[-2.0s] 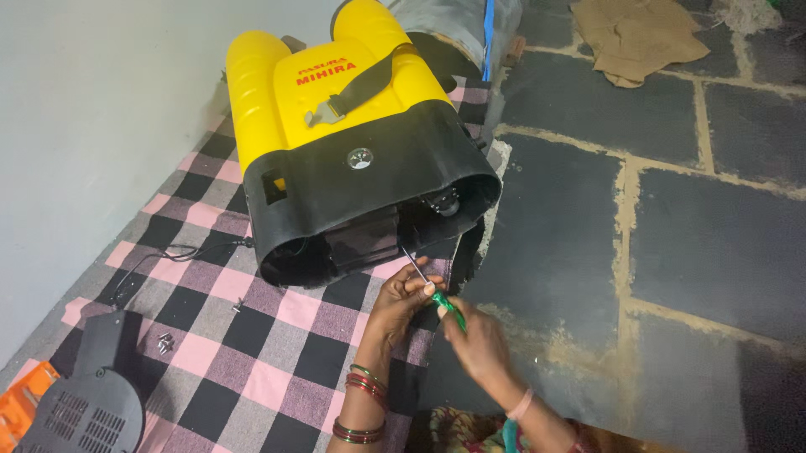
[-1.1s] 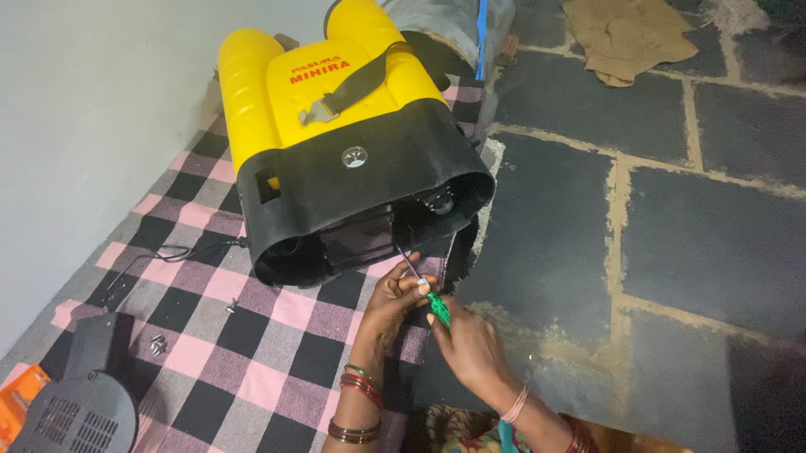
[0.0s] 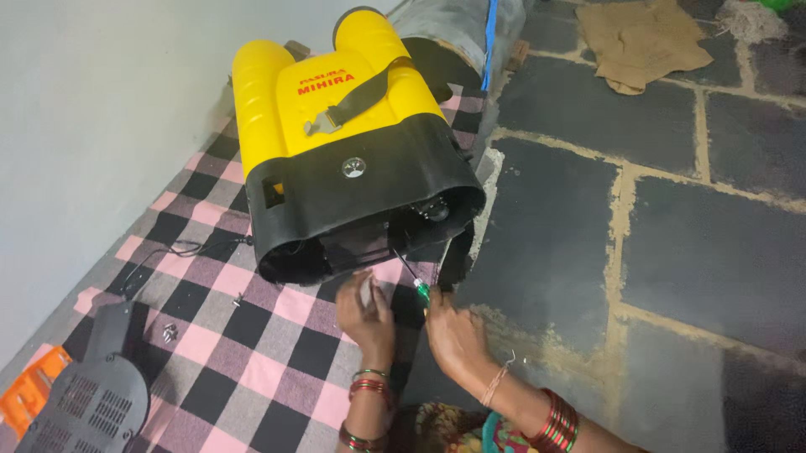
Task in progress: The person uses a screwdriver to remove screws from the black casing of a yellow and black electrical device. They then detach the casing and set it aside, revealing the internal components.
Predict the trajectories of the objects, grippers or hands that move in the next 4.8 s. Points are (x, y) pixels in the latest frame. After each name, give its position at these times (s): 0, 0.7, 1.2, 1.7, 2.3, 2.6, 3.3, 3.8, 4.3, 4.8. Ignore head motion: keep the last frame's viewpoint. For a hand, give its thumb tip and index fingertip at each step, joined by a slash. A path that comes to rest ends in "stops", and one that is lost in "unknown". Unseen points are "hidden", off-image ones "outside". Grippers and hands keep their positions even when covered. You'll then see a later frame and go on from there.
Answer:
left hand: (375, 281)/(369, 271) (368, 251)/(350, 195) (366, 251)/(352, 195) (358, 246)/(354, 192) (351, 240)/(354, 189) (356, 242)/(354, 191) (354, 243)/(354, 192) (361, 243)/(354, 190) (358, 241)/(353, 190) (354, 240)/(353, 191)
right hand: (429, 313)/(438, 292) (428, 316)/(431, 302) (422, 305)/(430, 285) (429, 295)/(425, 295) (424, 290)/(418, 293) (421, 292)/(427, 284) (418, 294)/(424, 290) (420, 285)/(414, 293) (424, 277)/(417, 287) (412, 294)/(418, 294)

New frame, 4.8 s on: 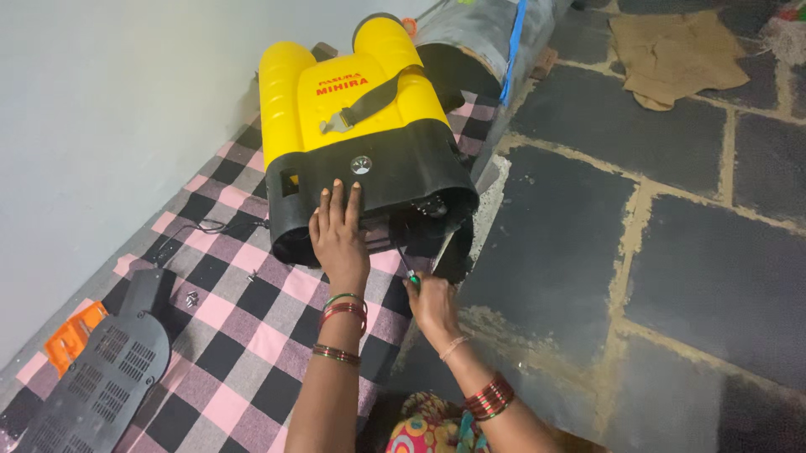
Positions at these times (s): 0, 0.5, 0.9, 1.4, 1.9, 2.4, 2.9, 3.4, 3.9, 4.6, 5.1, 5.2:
green-handled screwdriver: (414, 279) (411, 283) (409, 280) (407, 282) (412, 271) (416, 274) (414, 274) (415, 272) (406, 307) (370, 296) (365, 297) (364, 298)
left hand: (353, 227)/(354, 183) (355, 227)/(355, 183) (355, 231)/(354, 184) (377, 250)/(364, 218) (406, 258)/(407, 262) (394, 228)/(323, 235) (391, 222)/(325, 227) (394, 222)/(328, 229) (358, 265)/(336, 259) (351, 270)/(353, 264) stops
right hand: (407, 283)/(413, 283) (408, 275)/(406, 282) (405, 275)/(404, 286) (410, 273)/(399, 278) (407, 282)/(416, 266) (418, 291)/(424, 269) (416, 289)/(421, 270) (425, 277)/(417, 280) (407, 320)/(407, 304) (370, 311)/(376, 292) (363, 313)/(370, 292) (362, 314)/(369, 294)

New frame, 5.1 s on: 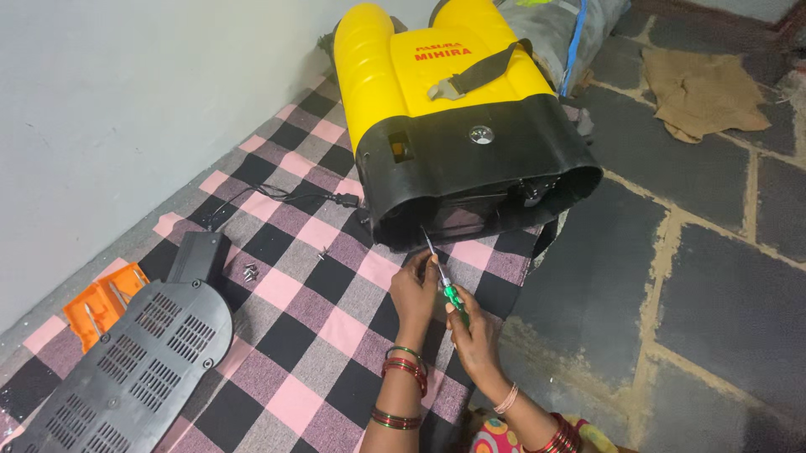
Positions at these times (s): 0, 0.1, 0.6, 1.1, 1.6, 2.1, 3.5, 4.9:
green-handled screwdriver: (450, 291) (448, 291) (449, 290) (440, 288) (443, 289) (442, 286) (433, 287) (434, 290)
left hand: (432, 260)/(429, 253) (432, 260)/(429, 252) (433, 261)/(430, 253) (437, 266)/(438, 266) (434, 265)/(437, 264) (434, 265)/(437, 269) (438, 267)/(437, 257) (440, 272)/(433, 248)
right hand: (449, 307)/(452, 286) (449, 308)/(451, 288) (449, 309)/(452, 286) (453, 296)/(444, 302) (441, 312)/(441, 302) (445, 311)/(442, 307) (438, 302)/(433, 307) (440, 293)/(427, 303)

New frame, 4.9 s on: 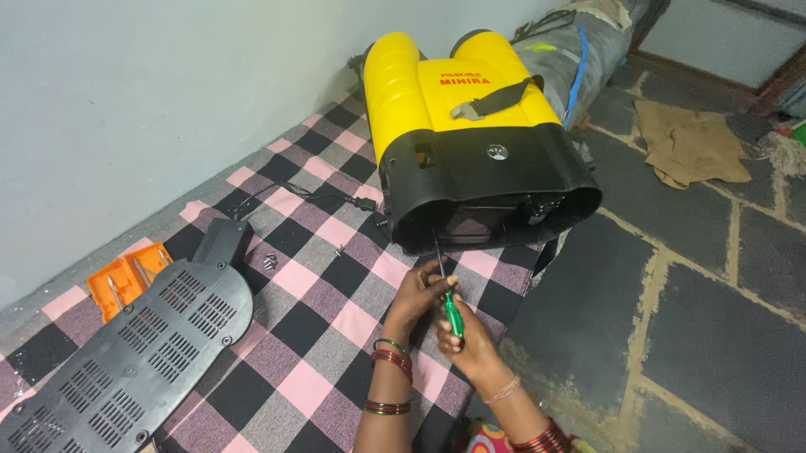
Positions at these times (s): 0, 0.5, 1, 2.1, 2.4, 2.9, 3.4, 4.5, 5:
green-handled screwdriver: (448, 296) (452, 295) (455, 292) (455, 295) (540, 254) (528, 242) (550, 253) (636, 202) (644, 169)
yellow and black backpack sprayer: (482, 132) (482, 132) (482, 132) (482, 132) (482, 132) (484, 134) (487, 135) (493, 140) (489, 153)
left hand: (455, 280)/(448, 258) (456, 283)/(447, 258) (459, 283)/(448, 256) (428, 258)/(428, 257) (394, 247)/(384, 247) (400, 246)/(384, 223) (382, 229)/(382, 217) (416, 259)/(409, 248) (502, 293)/(475, 271)
right hand: (455, 298)/(442, 307) (464, 302)/(445, 306) (454, 311)/(454, 313) (460, 319)/(458, 318) (521, 278)/(517, 267) (508, 255)/(507, 243) (529, 263)/(527, 257) (614, 207)/(610, 210) (624, 172)/(634, 174)

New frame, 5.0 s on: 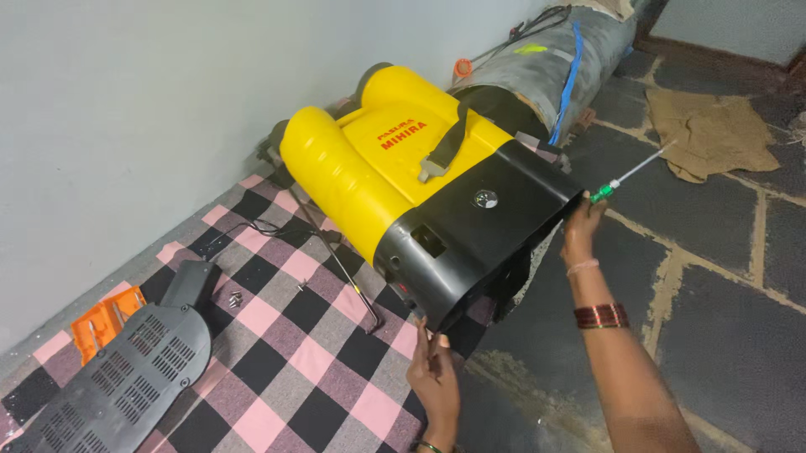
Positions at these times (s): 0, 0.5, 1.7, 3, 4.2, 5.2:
green-handled screwdriver: (611, 187) (579, 138) (555, 298) (504, 326) stops
yellow and black backpack sprayer: (435, 189) (428, 184) (419, 179) stops
left hand: (444, 339)/(418, 316) (545, 343)/(482, 303) (413, 313)/(413, 298) (475, 300)/(471, 291) (473, 291)/(463, 292) (467, 287)/(456, 286)
right hand: (587, 193)/(604, 192) (577, 147)/(560, 150) (532, 305)/(536, 298) (491, 333)/(486, 329) stops

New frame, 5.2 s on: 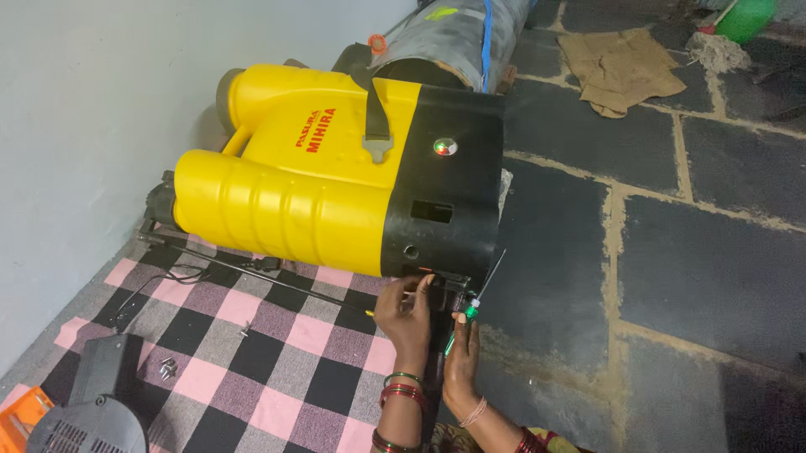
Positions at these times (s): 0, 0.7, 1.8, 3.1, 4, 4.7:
left hand: (428, 278)/(417, 280) (436, 272)/(400, 238) (424, 269)/(393, 234) (441, 289)/(427, 298) stops

